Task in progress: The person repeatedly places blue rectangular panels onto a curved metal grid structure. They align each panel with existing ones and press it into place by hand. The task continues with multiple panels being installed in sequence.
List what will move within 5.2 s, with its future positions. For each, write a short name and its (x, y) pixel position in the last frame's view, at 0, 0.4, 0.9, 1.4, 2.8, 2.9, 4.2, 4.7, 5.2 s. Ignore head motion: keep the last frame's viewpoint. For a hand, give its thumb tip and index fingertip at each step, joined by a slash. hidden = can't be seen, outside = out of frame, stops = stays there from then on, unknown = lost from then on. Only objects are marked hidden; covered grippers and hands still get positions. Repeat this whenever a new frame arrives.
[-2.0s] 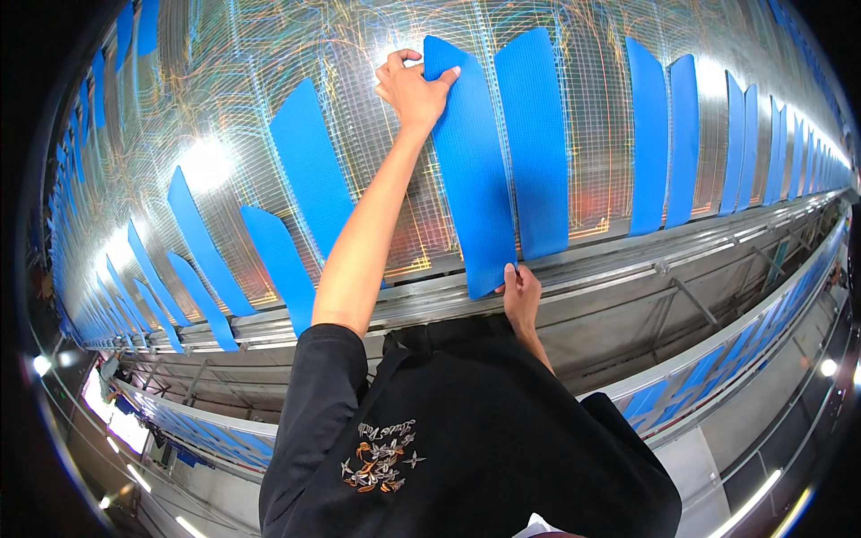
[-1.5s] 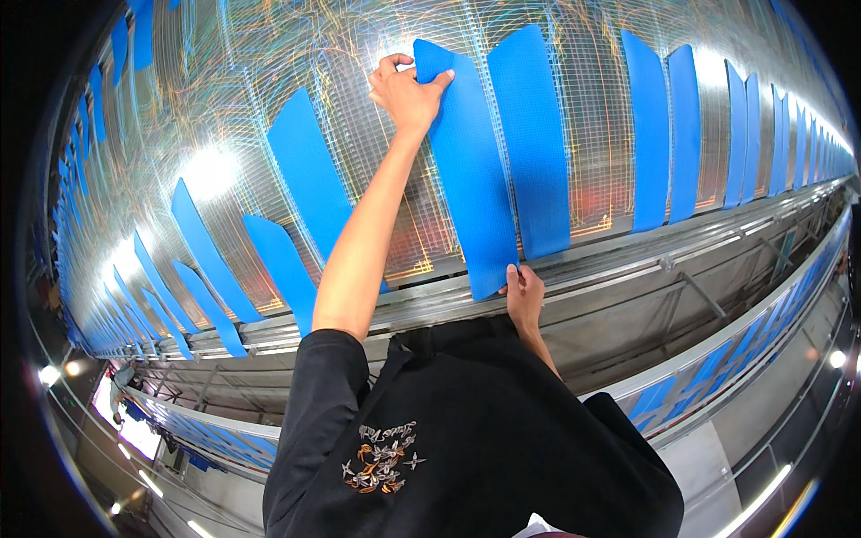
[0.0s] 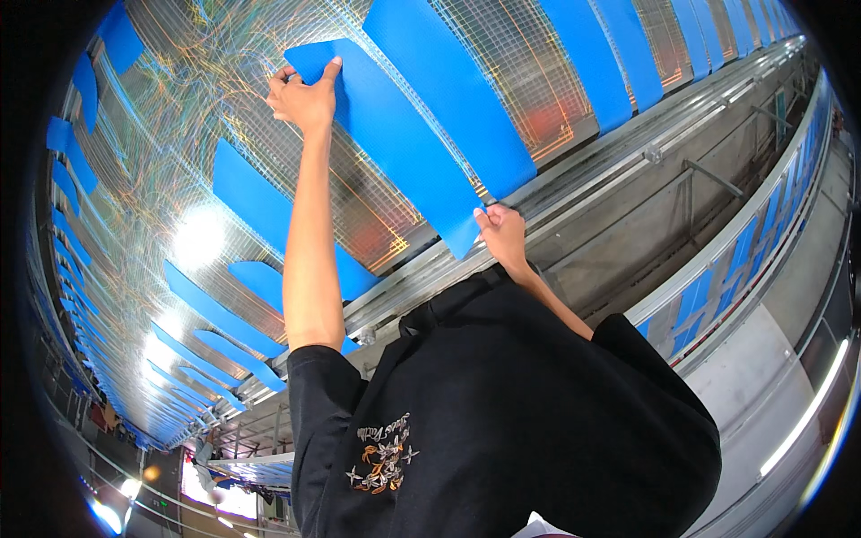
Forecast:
blue panel: (401, 145) (401, 145) (401, 142) (405, 145) (411, 112) stops
blue panel: (264, 282) (264, 282) (264, 282) (264, 282) (302, 335) (301, 338) (250, 286) stops
left hand: (342, 61)/(321, 87) (340, 62)/(320, 91) (346, 62)/(297, 73) (408, 114)/(393, 67) (348, 390)/(340, 379) (344, 389)/(336, 379) (214, 210)/(215, 214) (216, 207)/(217, 226) (218, 205)/(216, 231)
right hand: (476, 211)/(479, 222) (478, 210)/(482, 222) (480, 210)/(483, 222) (483, 214)/(487, 219) (329, 296)/(339, 283) (327, 300)/(334, 288) (331, 319)/(338, 321) (334, 311)/(341, 315) (333, 310)/(341, 314)

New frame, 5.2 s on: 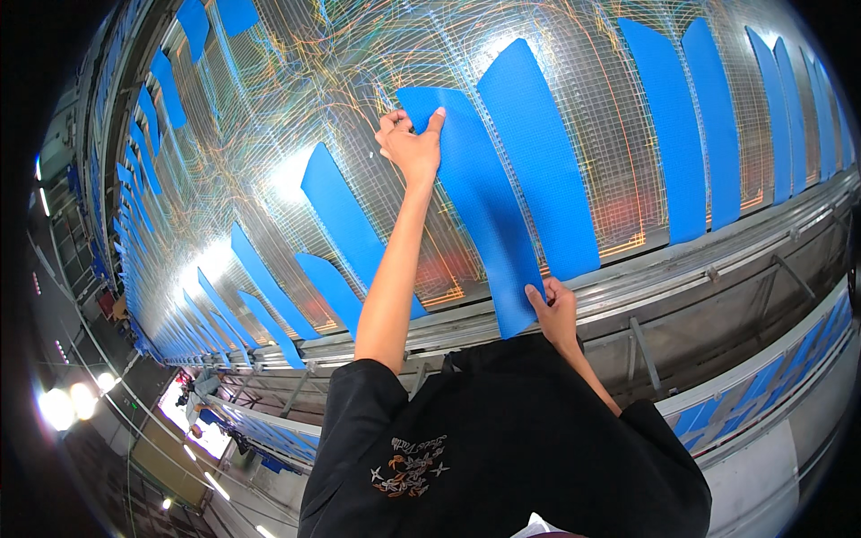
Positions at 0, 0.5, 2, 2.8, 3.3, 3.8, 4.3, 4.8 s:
blue panel: (486, 206) (489, 209) (484, 204) (487, 206) (475, 188) (490, 216) (514, 176) (504, 193)
left hand: (444, 111)/(423, 140) (442, 110)/(421, 131) (438, 108)/(420, 118) (449, 106)/(387, 92) (530, 287)/(536, 250) (490, 141)/(460, 100) (549, 273)/(557, 238) (431, 374)/(416, 354)
right hand: (529, 287)/(534, 295) (534, 288)/(538, 299) (531, 283)/(535, 290) (533, 282)/(536, 293) (540, 282)/(543, 288) (563, 284)/(566, 295) (563, 275)/(564, 283) (422, 293)/(445, 285)

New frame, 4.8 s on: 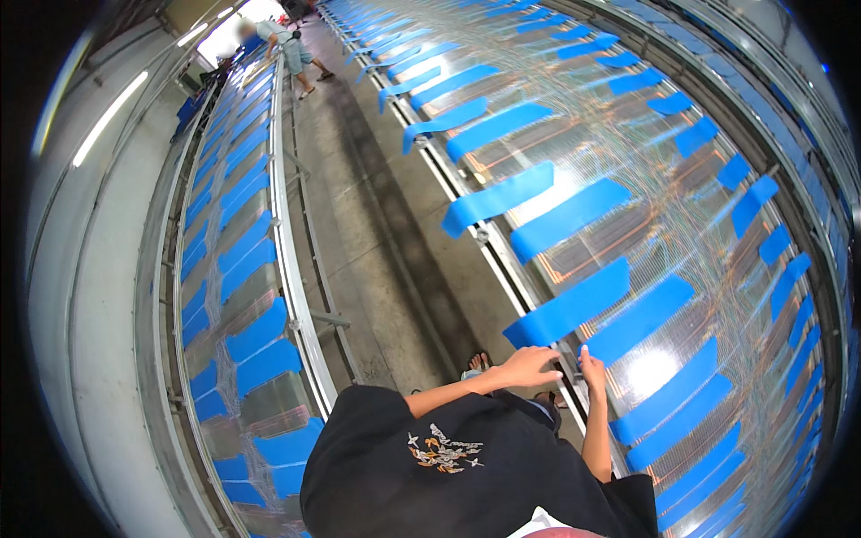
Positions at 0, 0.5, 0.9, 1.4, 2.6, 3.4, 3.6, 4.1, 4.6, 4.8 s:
blue panel: (570, 304) (557, 296) (552, 273) (603, 291) stops
left hand: (556, 378)/(554, 358) (497, 288)/(505, 295) (572, 223)/(573, 227) (645, 250)/(637, 249) (648, 259)/(638, 251) stops
right hand: (579, 348)/(577, 364) (554, 306)/(549, 304) (570, 301)/(561, 302) (575, 323)/(567, 327) (580, 324)/(572, 330) (570, 338)/(556, 344) (563, 338)/(549, 342) (557, 338)/(545, 343) stops

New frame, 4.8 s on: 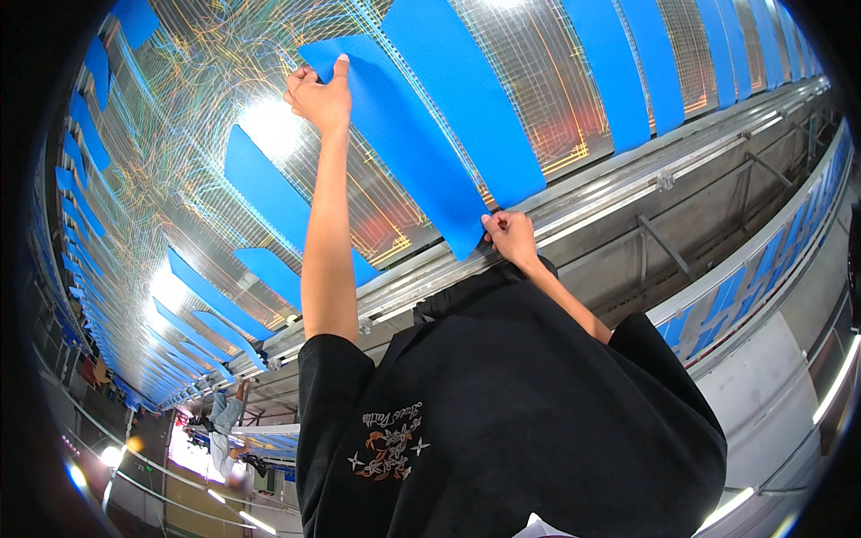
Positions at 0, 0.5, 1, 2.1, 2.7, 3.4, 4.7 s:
blue panel: (412, 145) (412, 147) (400, 132) (397, 115) (414, 122) stops
blue panel: (270, 273) (270, 273) (270, 273) (270, 273) (310, 292) (284, 317) (243, 273)
left hand: (348, 57)/(330, 86) (353, 55)/(305, 41) (485, 230)/(479, 194) (468, 219)/(478, 178) (373, 373)/(365, 360) (287, 333)/(295, 322) (220, 186)/(220, 197)
right hand: (485, 217)/(489, 230) (484, 217)/(492, 231) (488, 218)/(494, 227) (486, 216)/(496, 222) (340, 269)/(354, 258) (316, 302)/(318, 293) (329, 305)/(335, 310)

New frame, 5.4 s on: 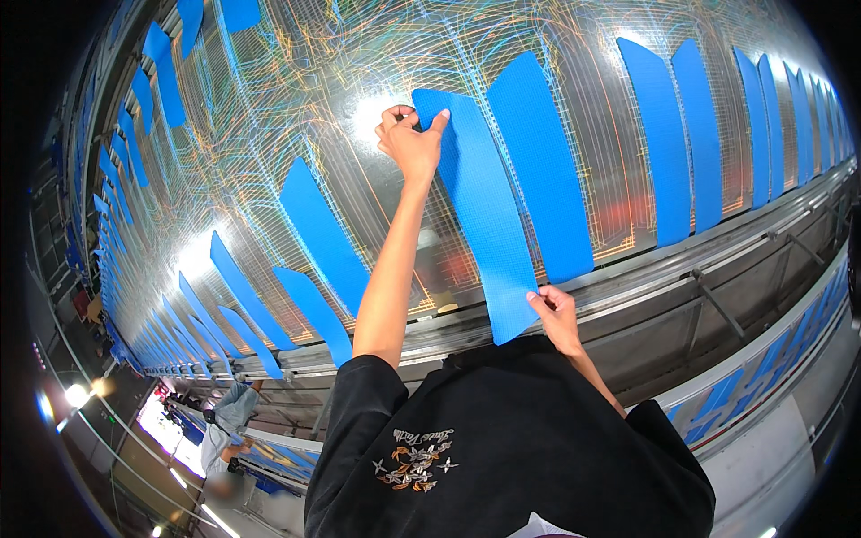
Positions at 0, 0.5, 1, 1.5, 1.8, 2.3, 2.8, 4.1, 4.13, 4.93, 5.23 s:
blue panel: (487, 213) (486, 212) (490, 212) (489, 212) (488, 212) (489, 212) (477, 199) (476, 182) (479, 176) (492, 188) (492, 188)
blue panel: (316, 312) (316, 312) (316, 312) (316, 312) (316, 312) (316, 312) (316, 312) (316, 312) (316, 312) (336, 315) (311, 377)
left hand: (449, 115)/(426, 134) (449, 115)/(426, 130) (445, 112)/(420, 125) (443, 112)/(420, 123) (445, 111)/(422, 125) (450, 111)/(405, 95) (524, 299)/(533, 265) (531, 293)/(530, 236) (538, 296)/(535, 237) (381, 402)/(374, 388) (331, 399)/(334, 383)
right hand: (529, 295)/(530, 302) (530, 295)/(530, 301) (536, 287)/(536, 292) (532, 287)/(533, 290) (532, 286)/(534, 290) (532, 286)/(534, 290) (534, 287)/(538, 292) outside outside (356, 313)/(371, 297) (325, 359)/(325, 351)

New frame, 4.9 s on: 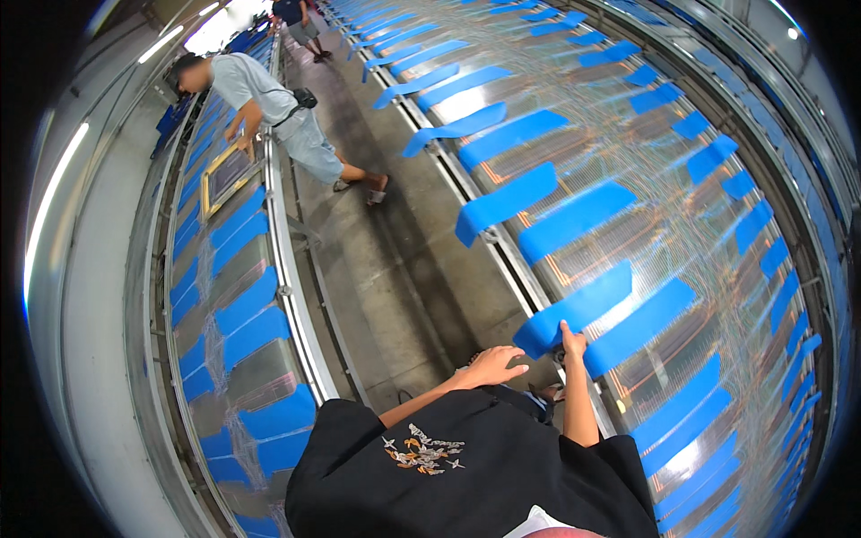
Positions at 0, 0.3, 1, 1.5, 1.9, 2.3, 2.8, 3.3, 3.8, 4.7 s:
blue panel: (576, 309) (573, 299) (625, 244) (638, 285) (643, 282) (651, 279) (652, 277) (653, 278) (653, 278) (630, 288)
left hand: (526, 368)/(521, 354) (521, 309)/(519, 307) (636, 205)/(634, 205) (666, 259)/(662, 257) (658, 256)/(653, 250) stops
right hand: (562, 323)/(567, 334) (575, 309)/(573, 307) (590, 299)/(588, 295) (576, 321)/(573, 322) (584, 321)/(577, 325) (588, 323)/(574, 327) (589, 324)/(575, 328) (591, 324)/(578, 327) (589, 326)/(576, 331) (571, 334)/(559, 340)

